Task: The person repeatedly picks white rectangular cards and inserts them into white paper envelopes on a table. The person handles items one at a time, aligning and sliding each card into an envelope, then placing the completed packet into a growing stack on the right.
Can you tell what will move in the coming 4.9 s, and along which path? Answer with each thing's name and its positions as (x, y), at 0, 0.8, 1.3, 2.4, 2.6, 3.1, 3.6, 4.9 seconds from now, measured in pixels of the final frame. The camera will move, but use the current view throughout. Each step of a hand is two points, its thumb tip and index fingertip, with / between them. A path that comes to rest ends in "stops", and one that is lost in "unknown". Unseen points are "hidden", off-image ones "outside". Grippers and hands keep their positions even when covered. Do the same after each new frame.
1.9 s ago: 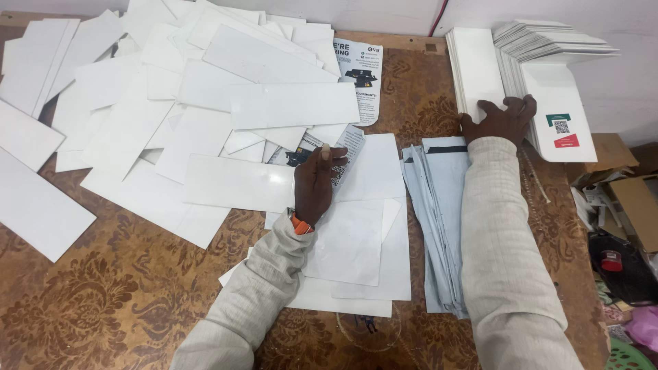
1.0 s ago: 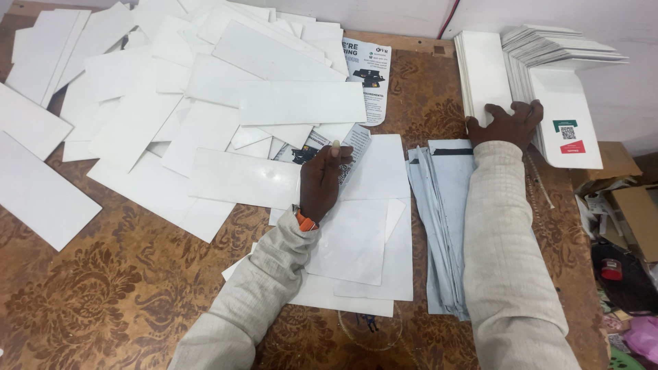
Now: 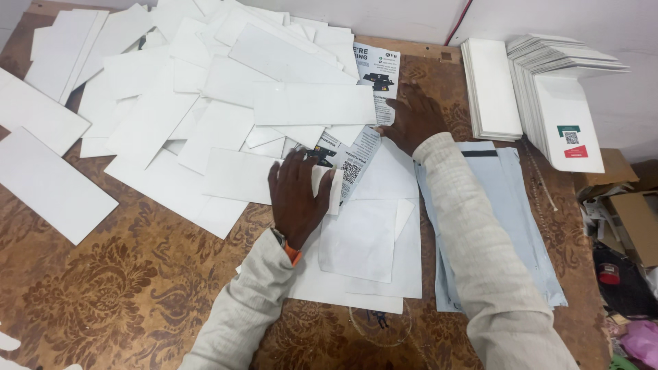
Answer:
bunch of white cards: (315, 105) (297, 116) (303, 165) (304, 162) (306, 163) (305, 169) (312, 176) (453, 64)
left hand: (331, 172)/(313, 157) (329, 202)/(288, 172) (331, 201)/(289, 175) (335, 203)/(296, 176) (336, 205)/(298, 176) (338, 207)/(312, 175) (332, 204)/(317, 169) (429, 149)/(373, 94)
right hand: (378, 133)/(390, 101) (307, 146)/(326, 101) (307, 153)/(325, 111) (312, 168)/(332, 143) (314, 170)/(336, 140) (311, 180)/(331, 141) (317, 178)/(332, 140) (431, 122)/(434, 105)

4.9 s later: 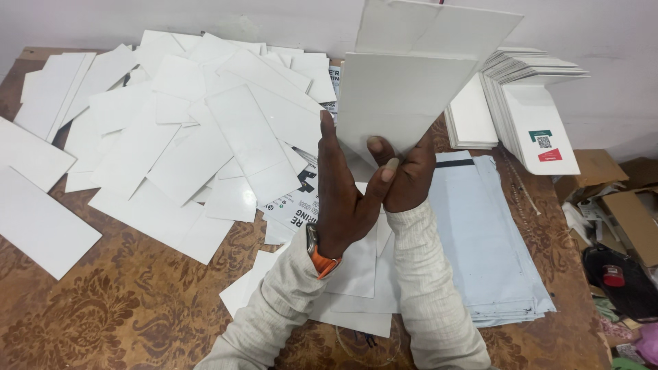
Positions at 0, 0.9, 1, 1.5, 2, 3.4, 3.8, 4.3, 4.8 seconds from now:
bunch of white cards: (401, 87) (378, 153) (378, 152) (377, 142) (355, 135) (329, 137) (327, 137) (326, 136) (349, 125)
left hand: (385, 167)/(326, 119) (385, 170)/(329, 118) (384, 168)/(328, 120) (370, 168)/(334, 130) (337, 182)/(333, 172) (332, 178)/(328, 175) (332, 177)/(327, 174) (331, 178)/(328, 175) (332, 175)/(340, 172)
right hand: (389, 141)/(393, 125) (367, 144)/(393, 126) (367, 144)/(394, 125) (363, 144)/(391, 125) (350, 185)/(378, 156) (338, 215)/(353, 178) (337, 214)/(352, 177) (337, 213)/(352, 177) (340, 204)/(365, 171)

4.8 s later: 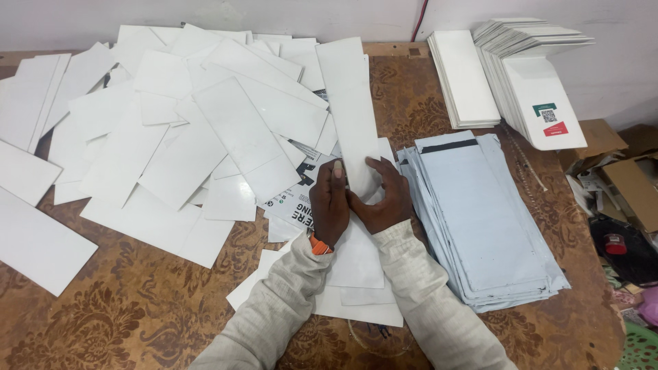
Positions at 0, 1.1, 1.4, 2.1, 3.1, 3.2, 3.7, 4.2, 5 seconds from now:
bunch of white cards: (351, 113) (533, 62) (518, 46) (453, 69) (457, 83) stops
bunch of white cards: (246, 138) (246, 138) (246, 138) (246, 138) (246, 138) (246, 138) (246, 138) (248, 140) (267, 147)
left hand: (337, 168)/(345, 164) (353, 166)/(357, 174) (355, 167)/(357, 173) (355, 168)/(354, 175) (361, 172)/(358, 177) (360, 171)/(356, 173) (208, 150)/(157, 149) (258, 154)/(215, 151) (269, 158)/(240, 161)
right hand: (348, 197)/(371, 160) (498, 94)/(560, 54) (489, 94)/(527, 64) (446, 115)/(476, 105) (431, 111)/(457, 89) (409, 116)/(430, 89) (320, 150)/(336, 107) (304, 164)/(319, 149) (292, 179)/(301, 146)

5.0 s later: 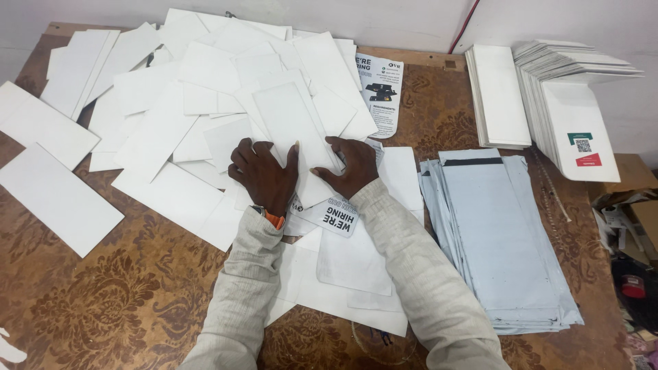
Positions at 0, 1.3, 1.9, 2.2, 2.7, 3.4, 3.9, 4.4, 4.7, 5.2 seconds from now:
bunch of white cards: (295, 139) (342, 123) (347, 125) (348, 148) (358, 151) (360, 152) (360, 154) (355, 157) (356, 159) (353, 134)
left hand: (295, 149)/(267, 149) (323, 159)/(305, 150) (337, 159)/(312, 129) (341, 165)/(307, 130) (350, 167)/(323, 131) (352, 168)/(329, 134) (352, 171)/(331, 140) (355, 168)/(302, 138) (351, 178)/(335, 166) (338, 180)/(329, 172)
right hand: (314, 174)/(328, 142) (349, 140)/(410, 96) (355, 145)/(427, 100) (356, 144)/(396, 101) (354, 150)/(382, 128) (354, 151)/(383, 129) (355, 157)/(387, 130) (363, 154)/(379, 132) (369, 163)/(374, 151) (355, 175)/(359, 164)

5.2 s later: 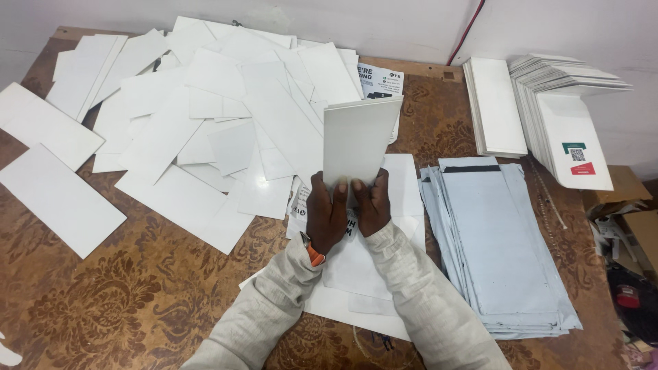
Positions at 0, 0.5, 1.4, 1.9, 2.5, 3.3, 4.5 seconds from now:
bunch of white cards: (357, 140) (360, 130) (323, 128) (320, 136) (319, 132) (345, 98) (547, 76)
left hand: (342, 184)/(333, 177) (346, 180)/(339, 176) (328, 173)/(322, 180) (332, 173)/(324, 185) (330, 172)/(325, 184) (331, 176)/(339, 160) (328, 170)/(349, 167)
right hand: (358, 180)/(362, 169) (359, 179)/(374, 157) (338, 201)/(346, 167) (336, 205)/(346, 168) (334, 206)/(346, 165) (357, 190)/(376, 147) (508, 129)/(541, 110)

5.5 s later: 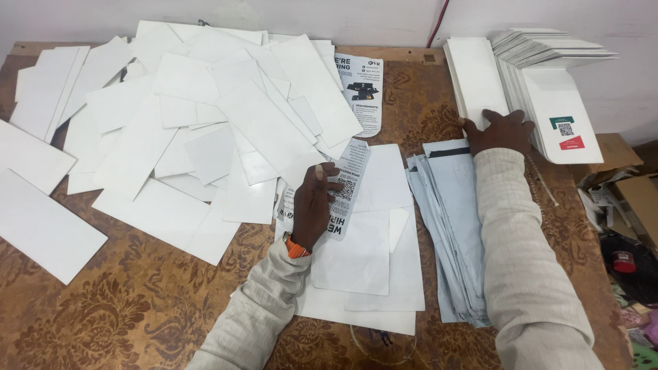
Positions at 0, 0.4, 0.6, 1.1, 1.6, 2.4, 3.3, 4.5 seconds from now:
bunch of white cards: (267, 123) (267, 123) (267, 123) (267, 123) (267, 123) (267, 123) (262, 128) (283, 146)
left hand: (319, 170)/(334, 167) (321, 170)/(335, 167) (321, 170)/(336, 168) (321, 172)/(335, 171) (324, 172)/(338, 174) (324, 175)/(338, 175) (275, 158)/(229, 150) (296, 172)/(268, 151)
right hand: (459, 124)/(486, 117) (459, 118)/(493, 116) (457, 115)/(493, 117) (456, 115)/(493, 116) (461, 113)/(493, 113) (446, 112)/(473, 100) (305, 163)/(318, 129) (304, 175)/(308, 146)

